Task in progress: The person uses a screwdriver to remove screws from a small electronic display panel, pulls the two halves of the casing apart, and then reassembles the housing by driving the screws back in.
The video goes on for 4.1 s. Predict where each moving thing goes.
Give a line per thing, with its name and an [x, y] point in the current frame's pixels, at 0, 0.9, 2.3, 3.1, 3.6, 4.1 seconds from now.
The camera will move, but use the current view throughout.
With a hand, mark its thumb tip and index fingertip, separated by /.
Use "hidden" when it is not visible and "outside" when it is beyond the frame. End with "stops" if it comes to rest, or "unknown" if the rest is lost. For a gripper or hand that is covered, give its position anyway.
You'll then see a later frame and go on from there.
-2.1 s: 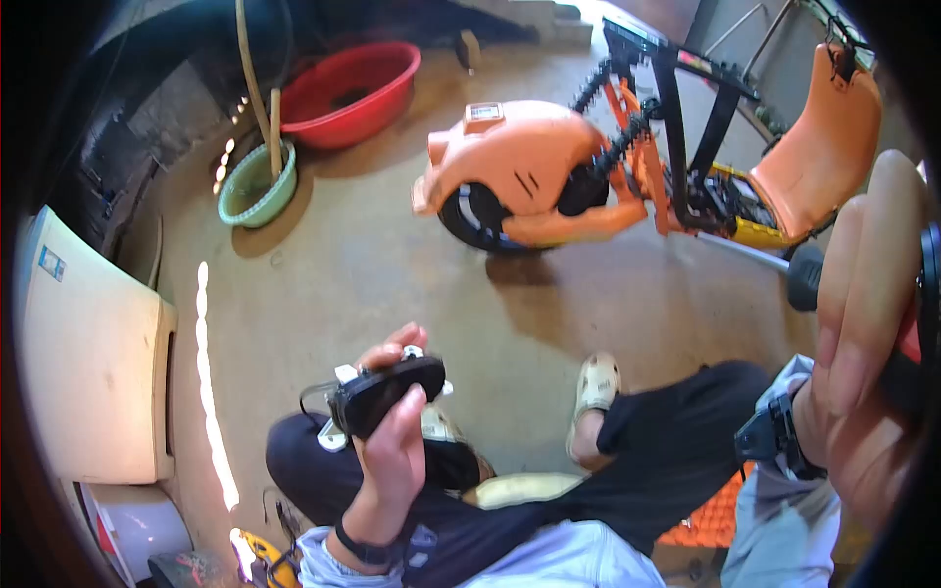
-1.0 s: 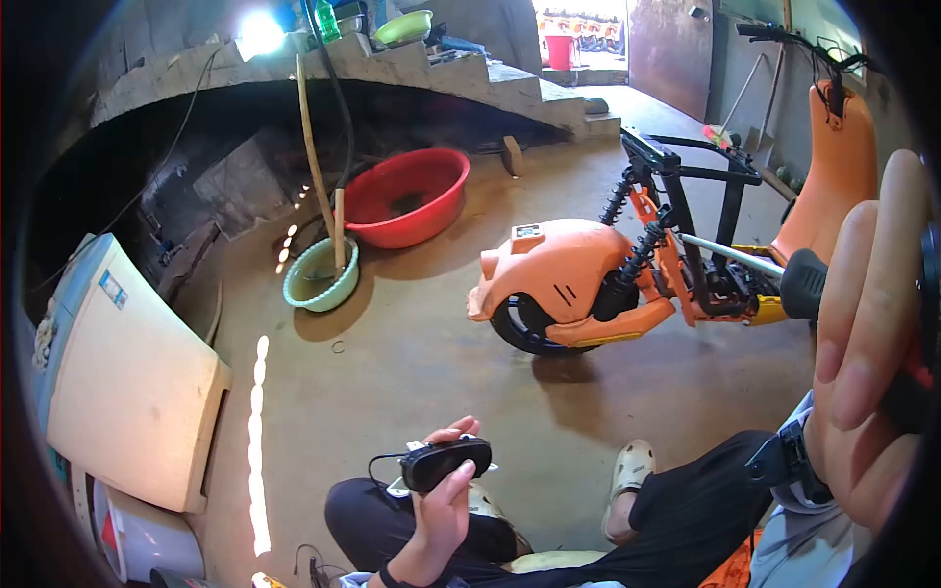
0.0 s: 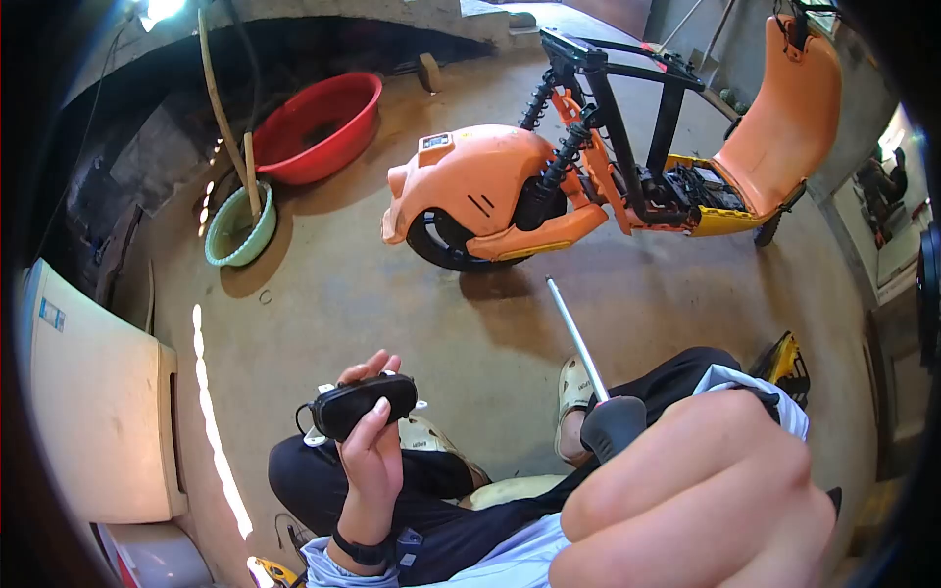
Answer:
black oval display panel: [363, 404] [367, 399] [402, 381] stops
red and black screwdriver: [609, 415] [572, 397] [565, 323] [502, 308] [498, 320] [496, 322]
left hand: [383, 409]/[362, 365] [386, 403]/[367, 358] [405, 378]/[397, 341] [350, 374]/[381, 338] [356, 376]/[382, 338] [370, 372]/[388, 339]
right hand: outside/[637, 569] outside [605, 242]/[584, 260] [575, 275]/[579, 270] [565, 284]/[572, 277] [555, 302]/[566, 276]

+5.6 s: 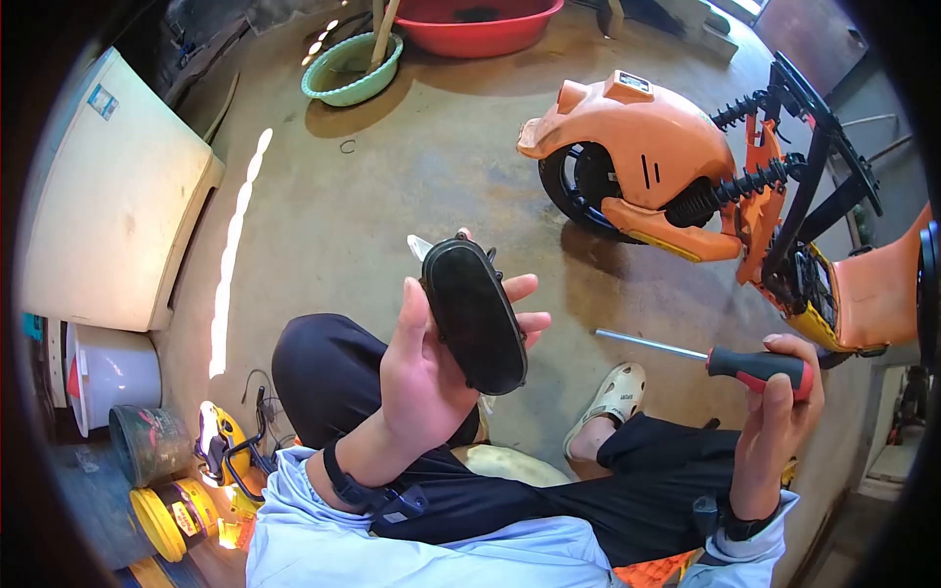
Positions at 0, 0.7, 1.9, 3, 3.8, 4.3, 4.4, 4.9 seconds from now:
black oval display panel: [473, 315] [506, 339] [506, 330] [496, 342] [487, 348] [491, 352] stops
red and black screwdriver: [706, 357] [660, 361] [638, 362] [631, 358] [620, 363] [613, 366] [613, 365] [624, 364]
left hand: [405, 278]/[471, 239] [463, 315]/[493, 259] [476, 318]/[501, 263] [467, 304]/[497, 282] [462, 305]/[487, 285] [468, 310]/[496, 288] stops
right hand: [781, 378]/[777, 343] [782, 386]/[758, 331] [770, 362]/[716, 354] [703, 383]/[710, 337] [690, 394]/[699, 339] [685, 387]/[684, 351] [681, 385]/[679, 350] [697, 379]/[703, 337]

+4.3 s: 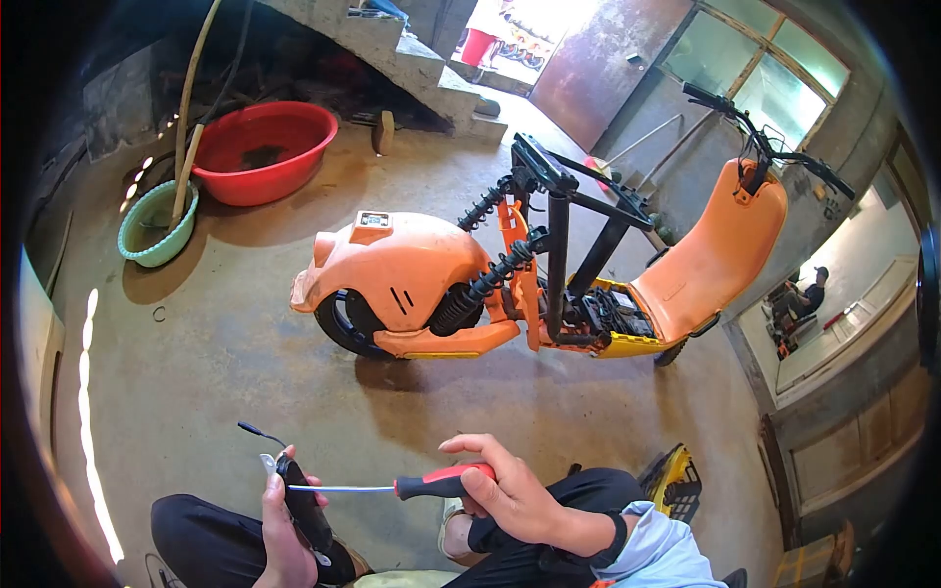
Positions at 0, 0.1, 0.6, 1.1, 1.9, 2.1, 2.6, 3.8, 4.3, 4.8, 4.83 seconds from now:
left hand: [270, 476]/[289, 450] [270, 475]/[291, 451] [272, 474]/[292, 451] [265, 474]/[297, 466] [270, 474]/[293, 453] [271, 473]/[293, 452] [251, 474]/[290, 449] [264, 475]/[299, 451] stops
right hand: [455, 486]/[454, 454] [452, 486]/[451, 454] [461, 477]/[459, 441] [453, 487]/[451, 451] [458, 479]/[456, 450] [458, 486]/[460, 446] [462, 484]/[461, 445] [467, 475]/[463, 431] [464, 484]/[467, 429] [477, 484]/[466, 447] [478, 484]/[467, 447]

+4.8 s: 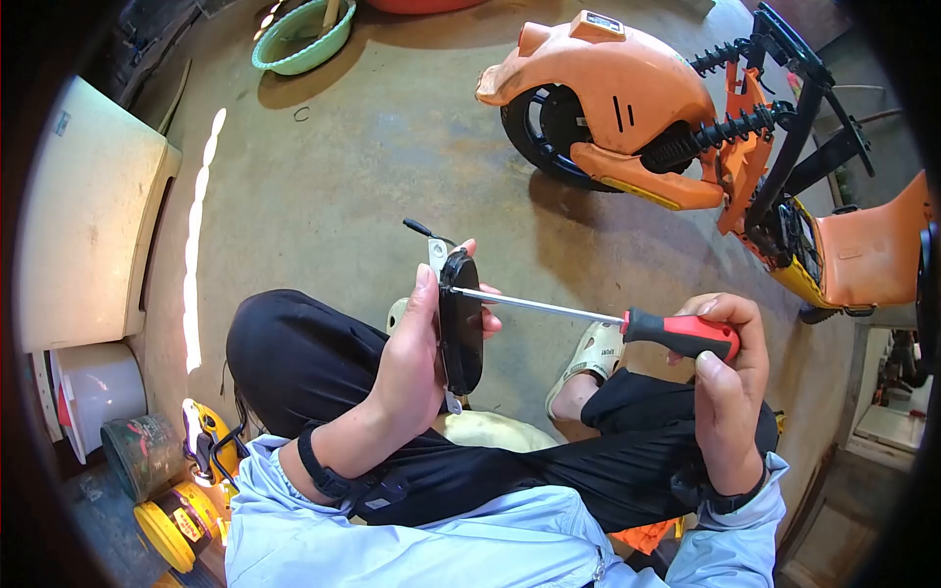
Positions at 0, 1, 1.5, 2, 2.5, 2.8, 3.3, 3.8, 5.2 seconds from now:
black oval display panel: [460, 323] [427, 318] [422, 316] [406, 307] [413, 341] [417, 334] [423, 334] [434, 329] [426, 316]
red and black screwdriver: [604, 319] [624, 308] [618, 314] [613, 292] [567, 310] [578, 297] [581, 291] [615, 224] [574, 349]
left hand: [414, 267]/[470, 251] [377, 263]/[441, 233] [435, 290]/[432, 236] [411, 275]/[403, 240] [423, 310]/[420, 269] [430, 307]/[426, 266] [438, 307]/[433, 264] [355, 275]/[439, 240] [366, 262]/[433, 230]
right hand: [706, 361]/[706, 306] [734, 346]/[721, 296] [728, 348]/[714, 301] [695, 312]/[686, 290] [597, 292]/[598, 293] [604, 287]/[606, 289] [607, 281]/[611, 281] [700, 237]/[684, 232] [718, 307]/[655, 338]

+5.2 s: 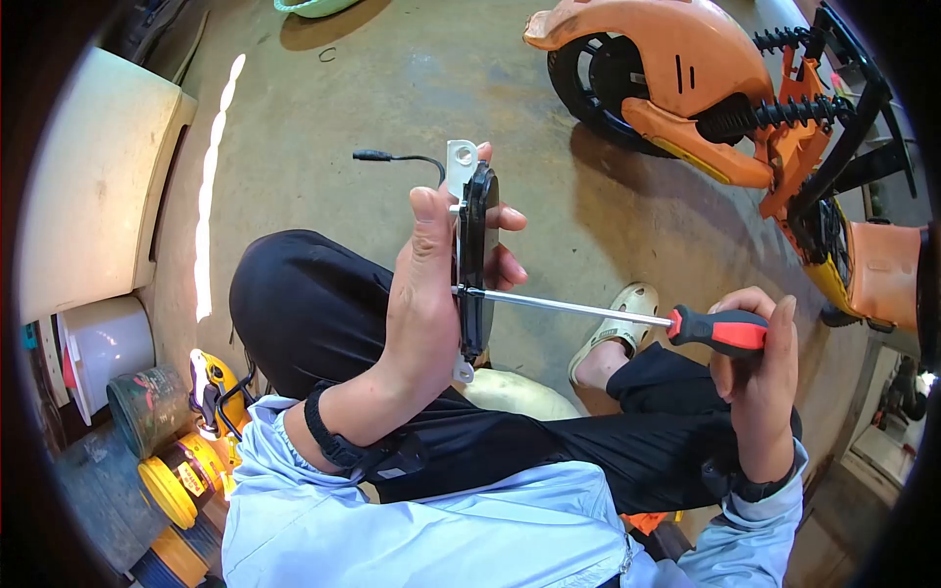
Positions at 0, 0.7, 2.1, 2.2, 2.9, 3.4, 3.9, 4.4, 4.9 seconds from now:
black oval display panel: [475, 263] [483, 273] [483, 275] [488, 275] [485, 284] [485, 273] stops
red and black screwdriver: [635, 318] [643, 318] [645, 311] [646, 319] [644, 326] [646, 316] [649, 315] stops
left hand: [408, 190]/[486, 163] [434, 192]/[496, 177] [438, 195]/[504, 188] [441, 195]/[507, 188] [440, 202]/[506, 193] [442, 194]/[509, 188] unknown
right hand: [795, 294]/[720, 316] [779, 354]/[759, 286] [770, 365]/[760, 289] [762, 343]/[744, 296] [774, 362]/[756, 287] [761, 354]/[756, 284] [774, 346]/[760, 276] [778, 352]/[773, 269] [781, 367]/[765, 263]

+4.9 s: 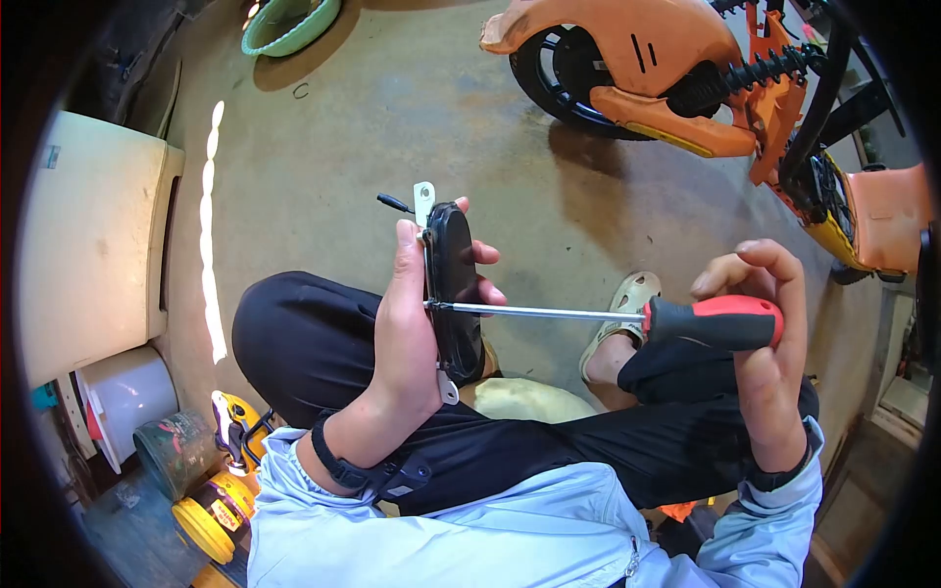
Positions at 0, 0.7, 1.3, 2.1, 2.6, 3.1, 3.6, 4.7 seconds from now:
black oval display panel: [453, 293] [456, 293] [453, 293] [450, 293] [442, 303] [418, 311] [405, 312] [422, 306]
red and black screwdriver: [620, 316] [628, 317] [623, 320] [661, 300] [683, 273] [712, 235] [713, 227] [385, 576]
left hand: [397, 227]/[464, 207] [400, 229]/[464, 209] [399, 227]/[466, 209] [386, 224]/[469, 201] [444, 295]/[468, 204] [379, 277]/[444, 200] [357, 271]/[422, 205] [374, 260]/[420, 217]
right hand: [762, 356]/[741, 240] [748, 344]/[752, 248] [751, 341]/[741, 275] [798, 320]/[773, 259] [812, 296]/[785, 253] [810, 268]/[786, 232] [812, 260]/[791, 229] [376, 571]/[311, 544]

